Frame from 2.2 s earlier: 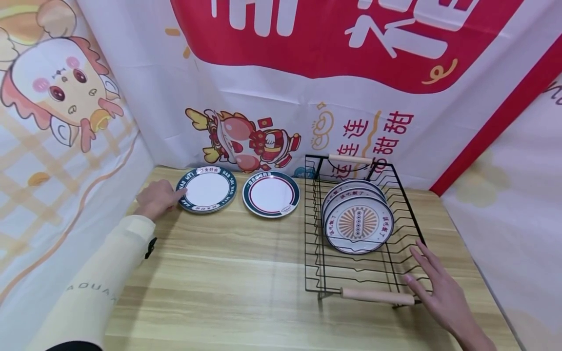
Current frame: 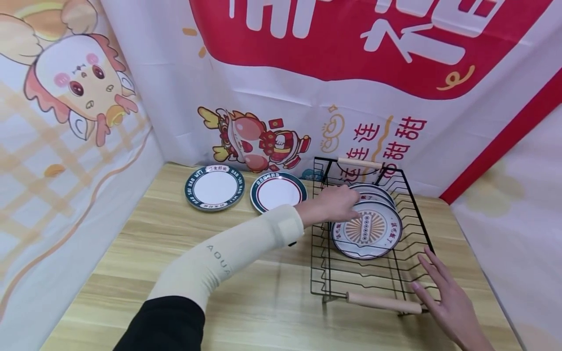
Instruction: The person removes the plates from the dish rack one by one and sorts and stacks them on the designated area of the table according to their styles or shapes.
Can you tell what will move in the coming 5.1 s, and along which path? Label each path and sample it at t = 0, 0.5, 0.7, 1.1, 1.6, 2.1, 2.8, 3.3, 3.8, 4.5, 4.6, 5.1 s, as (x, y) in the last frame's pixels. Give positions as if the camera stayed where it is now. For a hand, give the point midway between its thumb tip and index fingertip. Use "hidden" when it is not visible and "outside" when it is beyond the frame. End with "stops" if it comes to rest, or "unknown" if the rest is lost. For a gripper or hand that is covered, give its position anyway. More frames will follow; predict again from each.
white plate with orange sunburst: (366, 230) (366, 230) (366, 230) (367, 230) (371, 221) (373, 205) (330, 191) (281, 200) (244, 219) (240, 245) (241, 246) (245, 250)
left hand: (353, 213) (354, 212) (352, 212) (353, 212) (356, 207) (355, 193) (310, 180) (259, 190) (218, 216) (216, 241) (217, 241) (218, 249)

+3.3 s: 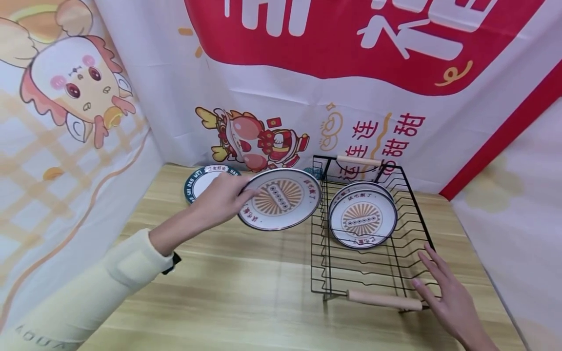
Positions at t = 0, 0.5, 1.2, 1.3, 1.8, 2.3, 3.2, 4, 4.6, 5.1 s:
white plate with orange sunburst: (278, 199) (242, 218) (239, 244) (240, 246) (244, 250) (245, 251) (254, 255) stops
left hand: (257, 190) (217, 216) (215, 241) (217, 241) (217, 249) (211, 253) (260, 213) (334, 192) (352, 198) (354, 202)

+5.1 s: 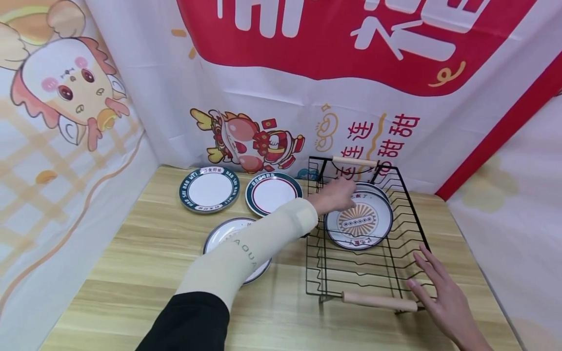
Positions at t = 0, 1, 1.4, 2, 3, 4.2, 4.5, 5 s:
white plate with orange sunburst: (358, 220) (362, 214) (364, 203) (361, 197) (285, 206) (228, 238) (229, 244) (229, 247)
left hand: (350, 203) (349, 200) (350, 189) (341, 186) (264, 193) (207, 228) (209, 234) (207, 241)

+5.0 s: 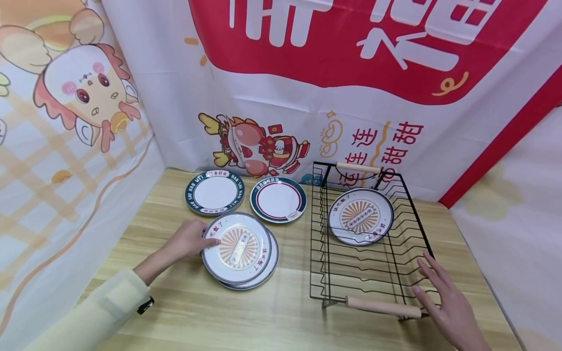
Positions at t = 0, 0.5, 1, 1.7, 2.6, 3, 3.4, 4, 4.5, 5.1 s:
white plate with orange sunburst: (236, 248) (243, 250) (245, 253) (252, 257) stops
white plate with orange sunburst: (361, 216) (361, 216) (361, 216) (361, 216) (361, 216) (361, 216) (361, 216) (361, 216) (367, 214) (365, 205)
left hand: (213, 243) (216, 245) (216, 247) (218, 237) (294, 194) (325, 189) (344, 192) (352, 198) (351, 199) (352, 192)

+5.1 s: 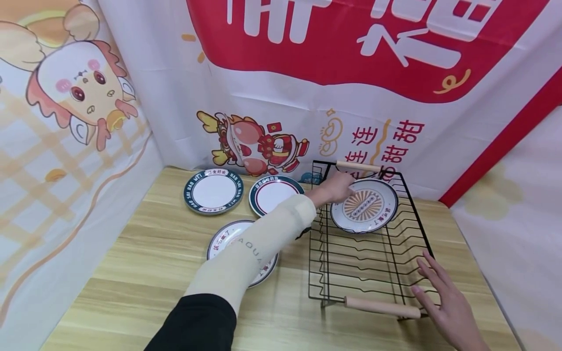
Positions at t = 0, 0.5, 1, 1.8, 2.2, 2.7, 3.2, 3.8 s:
white plate with orange sunburst: (364, 206) (361, 186) (318, 171) (236, 200) (220, 226) (218, 239) (230, 246) (239, 250)
left hand: (352, 191) (343, 174) (299, 161) (217, 192) (200, 217) (199, 231) (206, 241) (212, 250)

